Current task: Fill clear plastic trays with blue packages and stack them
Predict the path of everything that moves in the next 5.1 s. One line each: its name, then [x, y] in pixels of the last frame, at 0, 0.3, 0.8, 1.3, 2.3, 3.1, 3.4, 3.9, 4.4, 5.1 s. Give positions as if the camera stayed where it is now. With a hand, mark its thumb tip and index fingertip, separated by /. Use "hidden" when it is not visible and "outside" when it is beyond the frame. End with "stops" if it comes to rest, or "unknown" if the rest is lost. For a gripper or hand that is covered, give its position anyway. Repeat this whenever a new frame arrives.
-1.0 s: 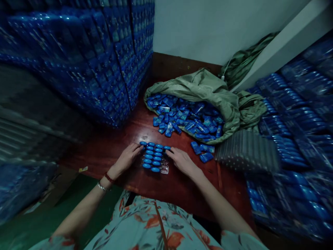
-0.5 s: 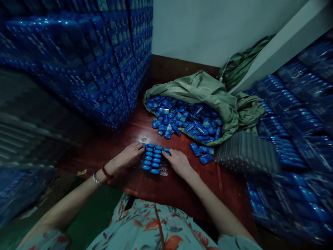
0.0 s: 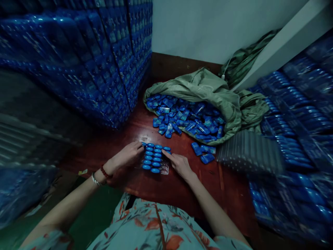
clear plastic tray with blue packages: [152, 159] [152, 159] [152, 159] [152, 159] [152, 159] [157, 159] [160, 159] stops
blue package: [166, 149] [167, 148] [175, 148] stops
blue package: hidden hidden [154, 121] [142, 129] [138, 151] [142, 154] [144, 153] [146, 150] [149, 147] [149, 147]
blue package: hidden hidden [169, 130] [179, 163] [165, 152] hidden hidden hidden [174, 151] [174, 151]
blue package: hidden hidden hidden hidden hidden hidden hidden hidden [150, 120] [125, 152]
blue package: hidden hidden hidden hidden hidden hidden hidden hidden [171, 126] [189, 163]
left hand: [141, 152]/[143, 152] [142, 151]/[146, 150] [165, 133]/[163, 128] [144, 127]/[144, 124] [137, 157]/[136, 152] [141, 157]/[141, 154] [144, 161]/[144, 157] [146, 162]/[148, 155] [151, 121]/[152, 119] [125, 151]/[124, 145]
right hand: [171, 157]/[162, 150] [170, 154]/[165, 147] [168, 134]/[171, 133] [182, 164]/[181, 159] [168, 160]/[163, 158] [145, 150]/[143, 148] [146, 153]/[145, 154] [144, 154]/[144, 155] [172, 129]/[173, 125] [189, 161]/[190, 156]

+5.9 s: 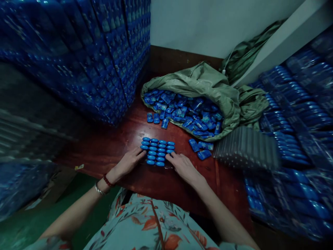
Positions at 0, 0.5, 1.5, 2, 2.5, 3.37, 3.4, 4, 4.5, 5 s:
blue package: [150, 118] [150, 118] [124, 149] [139, 155] [141, 150] stops
blue package: [157, 119] [157, 119] [189, 162] [169, 163] [167, 156] stops
blue package: hidden hidden hidden hidden hidden hidden hidden [180, 144] [162, 137] [124, 166]
blue package: hidden hidden hidden hidden hidden [176, 143] [177, 143] [190, 157] [183, 172] [171, 166]
left hand: [142, 157]/[148, 154] [141, 150]/[148, 144] [120, 154]/[125, 144] [134, 159]/[141, 150] [139, 160]/[147, 155] [140, 156]/[143, 145] [139, 154]/[142, 143] [176, 144]/[181, 140] [160, 138]/[162, 135] [125, 168]/[123, 161]
right hand: [173, 160]/[165, 158] [175, 149]/[170, 144] [186, 159]/[187, 156] [173, 166]/[169, 161] [171, 162]/[164, 162] [175, 148]/[176, 138] [176, 147]/[179, 137] [192, 160]/[189, 152] [181, 173]/[180, 169] [174, 169]/[173, 162]

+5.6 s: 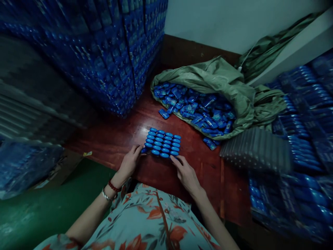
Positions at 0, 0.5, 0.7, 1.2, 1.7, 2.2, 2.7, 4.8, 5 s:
clear plastic tray with blue packages: [162, 144] [162, 144] [162, 144] [162, 144] [164, 144] [162, 139] [152, 132] outside outside
blue package: [144, 150] [147, 143] [147, 142] [147, 143] hidden hidden hidden hidden hidden
heap of blue packages: [194, 108] [194, 108] [194, 108] [194, 108] [194, 108] [194, 108] [194, 108] [188, 104] [188, 108]
left hand: [139, 152]/[144, 147] [141, 154]/[148, 151] [143, 151]/[148, 151] [143, 150]/[149, 149] [152, 145]/[152, 131] [157, 133]/[157, 124] [149, 144]/[137, 121] [183, 78]/[180, 80] [184, 85]/[179, 87]
right hand: [178, 165]/[170, 155] [177, 165]/[166, 159] [175, 161]/[167, 156] [177, 162]/[167, 157] [173, 154]/[178, 141] [172, 141]/[178, 130] [161, 138]/[173, 115] unknown

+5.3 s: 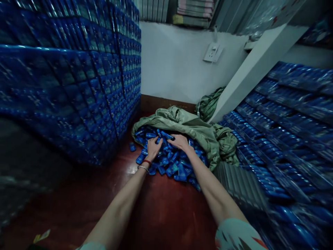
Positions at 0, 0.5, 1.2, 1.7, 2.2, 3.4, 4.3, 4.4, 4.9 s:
heap of blue packages: [168, 154] [164, 163] [165, 170] [163, 174] [163, 172] [163, 173] [160, 171] [160, 170] [163, 168]
stack of clear plastic trays: [239, 186] [239, 186] [239, 186] [239, 186] [239, 186] [237, 191] stops
left hand: [161, 139]/[159, 137] [153, 160]/[153, 152] [133, 140]/[133, 140] [130, 152]/[128, 150] [143, 186]/[138, 170] [164, 244]/[165, 211] [170, 229]/[178, 214] [164, 215]/[172, 205] [161, 241]/[173, 221]
right hand: [168, 139]/[169, 136] [167, 164]/[168, 160] [192, 175]/[199, 168] [183, 181]/[182, 172] [175, 200]/[183, 185] [233, 206]/[243, 193] [234, 222]/[225, 210] [241, 224]/[230, 212] [169, 195]/[163, 190]

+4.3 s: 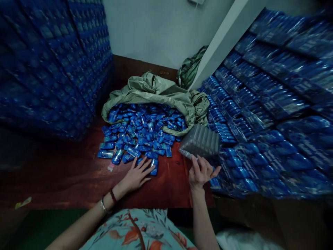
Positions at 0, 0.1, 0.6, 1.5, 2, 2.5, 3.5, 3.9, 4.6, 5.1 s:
clear plastic tray: hidden hidden [142, 179] [120, 168] [107, 147] [90, 142] [90, 138] [81, 134] stops
clear plastic tray: hidden hidden hidden hidden [101, 168] [94, 170] [80, 175] [98, 168] [95, 169] [67, 168]
clear plastic tray: hidden hidden hidden hidden hidden hidden hidden hidden [70, 174] [80, 183]
left hand: [148, 176]/[155, 166] [144, 169]/[150, 161] [136, 182]/[149, 170] [122, 170]/[113, 150] [87, 173]/[94, 161] unknown
right hand: [195, 162]/[191, 156] [199, 162]/[193, 157] [145, 152]/[140, 149] [116, 159]/[118, 161] [102, 137]/[107, 140] [80, 138]/[86, 139] [80, 126]/[87, 129] [66, 172]/[79, 170] [93, 157]/[98, 155] [113, 179]/[105, 174]

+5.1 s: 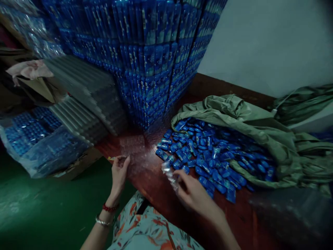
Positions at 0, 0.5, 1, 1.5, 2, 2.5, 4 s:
clear plastic tray: hidden [150, 172] [131, 162] [132, 149] stops
clear plastic tray: [171, 176] [156, 176] [160, 187] [170, 200] [178, 190] stops
blue package: hidden hidden hidden [171, 160] [171, 160] [180, 157] [175, 174]
blue package: hidden hidden hidden [184, 172] [184, 171] [199, 190] [179, 178]
left hand: [130, 157]/[126, 157] [158, 176]/[153, 163] [130, 156]/[128, 156] [143, 150]/[142, 141] [174, 176]/[178, 172] [180, 164]/[184, 159] [167, 176]/[175, 175]
right hand: [176, 184]/[171, 175] [154, 163]/[151, 166] [172, 179]/[169, 177] [186, 191]/[181, 186] [191, 171]/[183, 167] [202, 189]/[200, 181] [182, 181]/[180, 174]

